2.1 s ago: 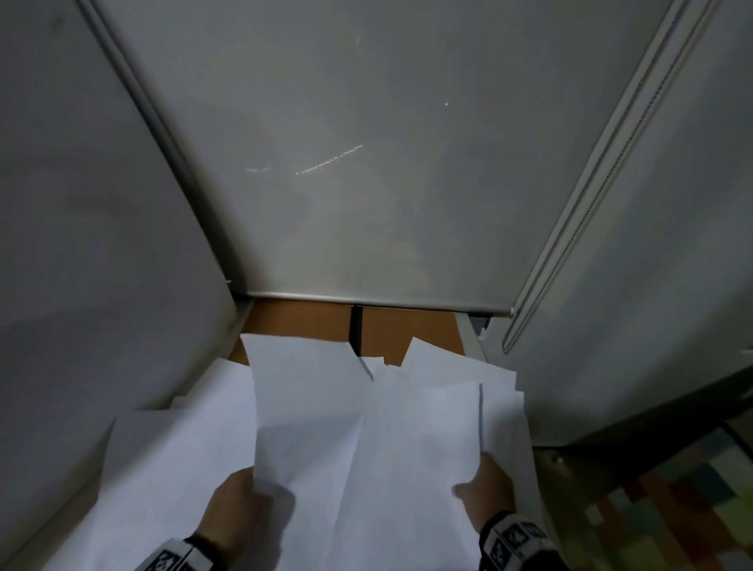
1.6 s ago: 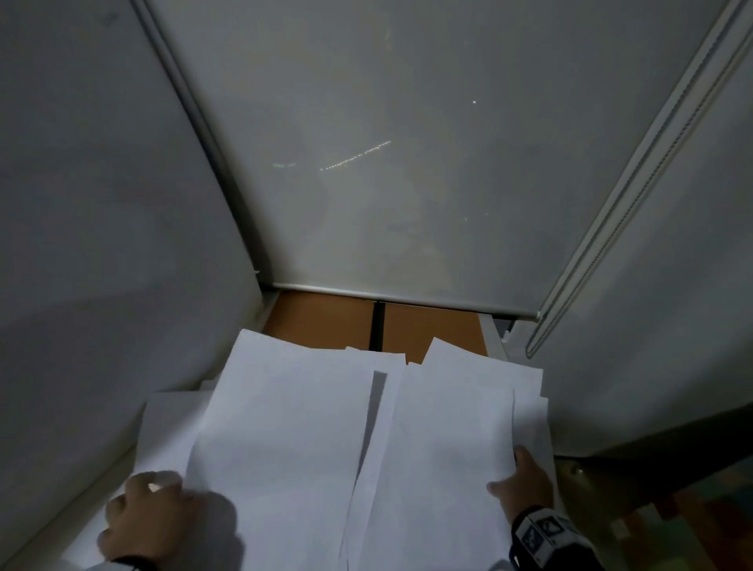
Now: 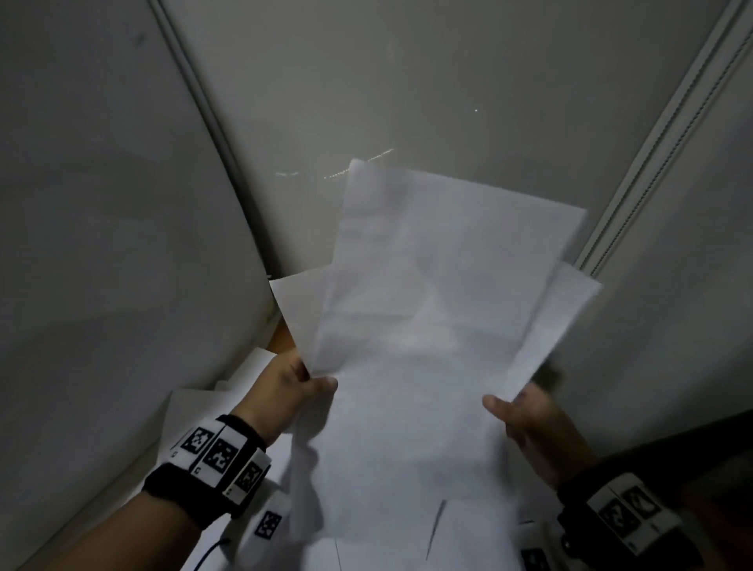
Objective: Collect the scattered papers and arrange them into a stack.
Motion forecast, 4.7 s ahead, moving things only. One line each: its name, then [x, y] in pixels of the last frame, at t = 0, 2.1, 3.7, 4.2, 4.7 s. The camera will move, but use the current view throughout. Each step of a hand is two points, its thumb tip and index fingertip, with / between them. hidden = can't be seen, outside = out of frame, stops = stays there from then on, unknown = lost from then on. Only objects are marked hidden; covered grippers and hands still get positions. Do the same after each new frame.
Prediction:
stack of white papers: [424, 353] [524, 390] hidden [413, 398] [440, 401]
left hand: [339, 381]/[344, 369] [176, 420]/[164, 426] unknown
right hand: [487, 392]/[497, 396] [551, 441]/[556, 444] unknown

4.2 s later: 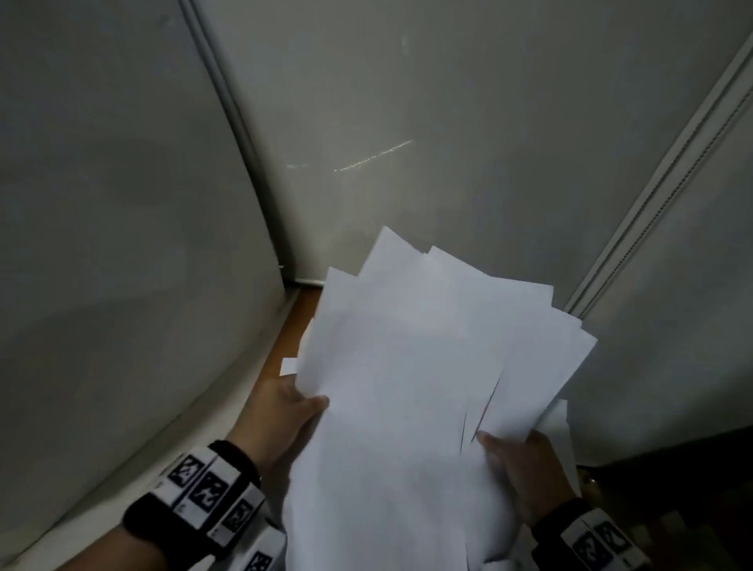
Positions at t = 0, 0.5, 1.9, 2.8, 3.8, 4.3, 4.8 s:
stack of white papers: [424, 394] [451, 399] [547, 409] [531, 412] [434, 385] [434, 384] [440, 400]
left hand: [325, 398]/[312, 421] [373, 415]/[360, 362] [289, 450]/[310, 435] [228, 354]/[218, 290] [346, 394]/[354, 387] [389, 415]/[392, 379] [391, 426]/[392, 407]
right hand: [476, 436]/[477, 433] [487, 434]/[494, 433] [575, 451]/[580, 455] [549, 442]/[563, 454] [507, 390]/[506, 376] [479, 414]/[500, 376] [481, 429]/[500, 411]

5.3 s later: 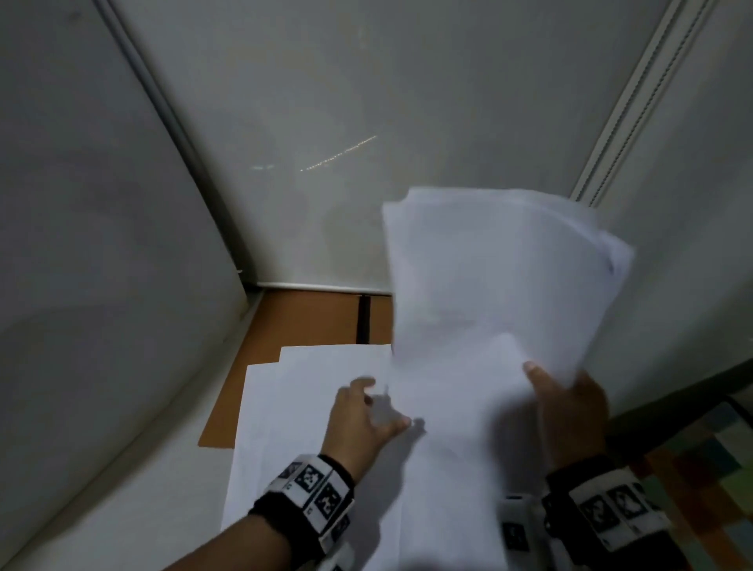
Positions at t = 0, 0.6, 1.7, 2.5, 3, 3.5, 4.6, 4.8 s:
stack of white papers: [488, 318] [548, 328] [511, 337] [394, 368] [412, 354] [407, 399] [542, 327] [537, 346]
left hand: [410, 418]/[380, 378] [387, 485]/[376, 437] [262, 466]/[272, 450] [300, 405]/[301, 398] [334, 389]/[339, 368] [372, 449]/[368, 395] [418, 496]/[380, 429] [393, 470]/[365, 421]
right hand: [527, 361]/[531, 356] [567, 378]/[574, 368] [534, 379]/[537, 375] unknown

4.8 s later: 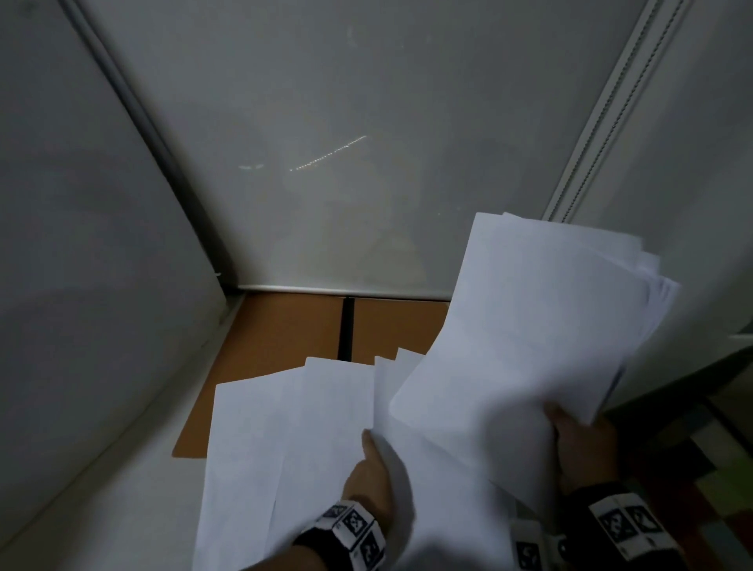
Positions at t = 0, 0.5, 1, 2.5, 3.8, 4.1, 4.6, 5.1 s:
stack of white papers: [529, 347] [512, 363] [373, 398] [377, 405] [467, 337] [453, 336] [447, 327] [348, 341]
left hand: [386, 477]/[358, 427] [282, 465]/[284, 477] [281, 444]/[295, 434] [339, 468]/[319, 440] [227, 507]/[219, 492] [269, 485]/[198, 467] [232, 430]/[225, 435] [248, 328]/[247, 340]
right hand: [544, 401]/[552, 393] [528, 410]/[533, 405] [442, 418]/[439, 411] [421, 438]/[448, 418] [475, 409]/[480, 400] [466, 408]/[471, 396] [460, 398]/[462, 390] [412, 392]/[414, 393]

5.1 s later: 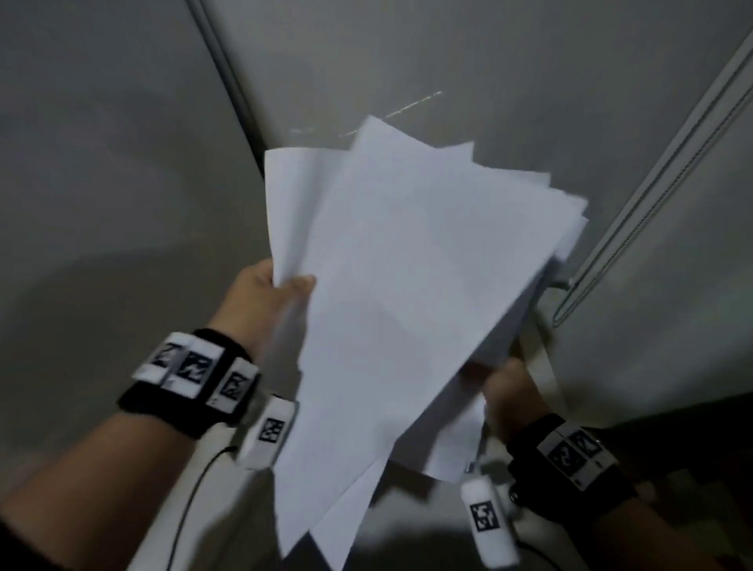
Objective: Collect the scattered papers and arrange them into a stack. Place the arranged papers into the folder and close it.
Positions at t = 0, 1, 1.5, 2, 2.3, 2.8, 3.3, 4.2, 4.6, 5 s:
stack of white papers: [406, 300] [462, 277] [426, 349] [406, 324] [387, 280] [395, 398] [387, 404] [411, 385] [447, 343] [492, 317]
left hand: [311, 278]/[310, 288] [381, 343]/[378, 291] [375, 384]/[380, 341] [371, 351]/[362, 329] [376, 358]/[370, 360] [302, 408]/[301, 370] [296, 420]/[309, 386] [327, 288]/[321, 330] [298, 280]/[285, 250] [305, 387]/[254, 347]
right hand: [465, 359]/[468, 360] [503, 357]/[514, 352] [478, 391]/[488, 384] [476, 374]/[503, 345] [474, 379]/[485, 345] [485, 439]/[495, 426] [526, 412]/[516, 387] [494, 423]/[487, 385] [490, 422]/[503, 418] [508, 379]/[512, 379]

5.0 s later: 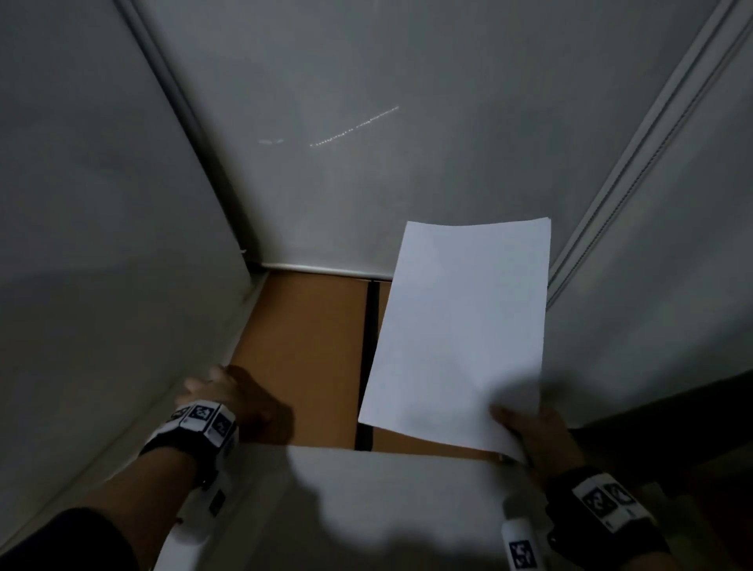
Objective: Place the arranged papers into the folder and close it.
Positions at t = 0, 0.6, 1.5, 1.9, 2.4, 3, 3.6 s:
stack of white papers: [465, 336] [448, 360] [399, 442] hidden hidden hidden hidden
brown folder with black spine: [365, 359] [360, 394] [321, 441] [404, 448] [401, 440] [400, 375] [403, 365]
left hand: [275, 419]/[219, 378] [213, 428]/[208, 385] [236, 455]/[252, 426] [376, 499]/[398, 480] [311, 470]/[320, 455] [325, 384]/[329, 381] [330, 372]/[333, 366]
right hand: [484, 399]/[488, 397] [478, 417]/[488, 415] [428, 502]/[447, 454] [502, 415]/[482, 459] [477, 478]/[477, 475] [480, 406]/[471, 404] [473, 398]/[470, 387]

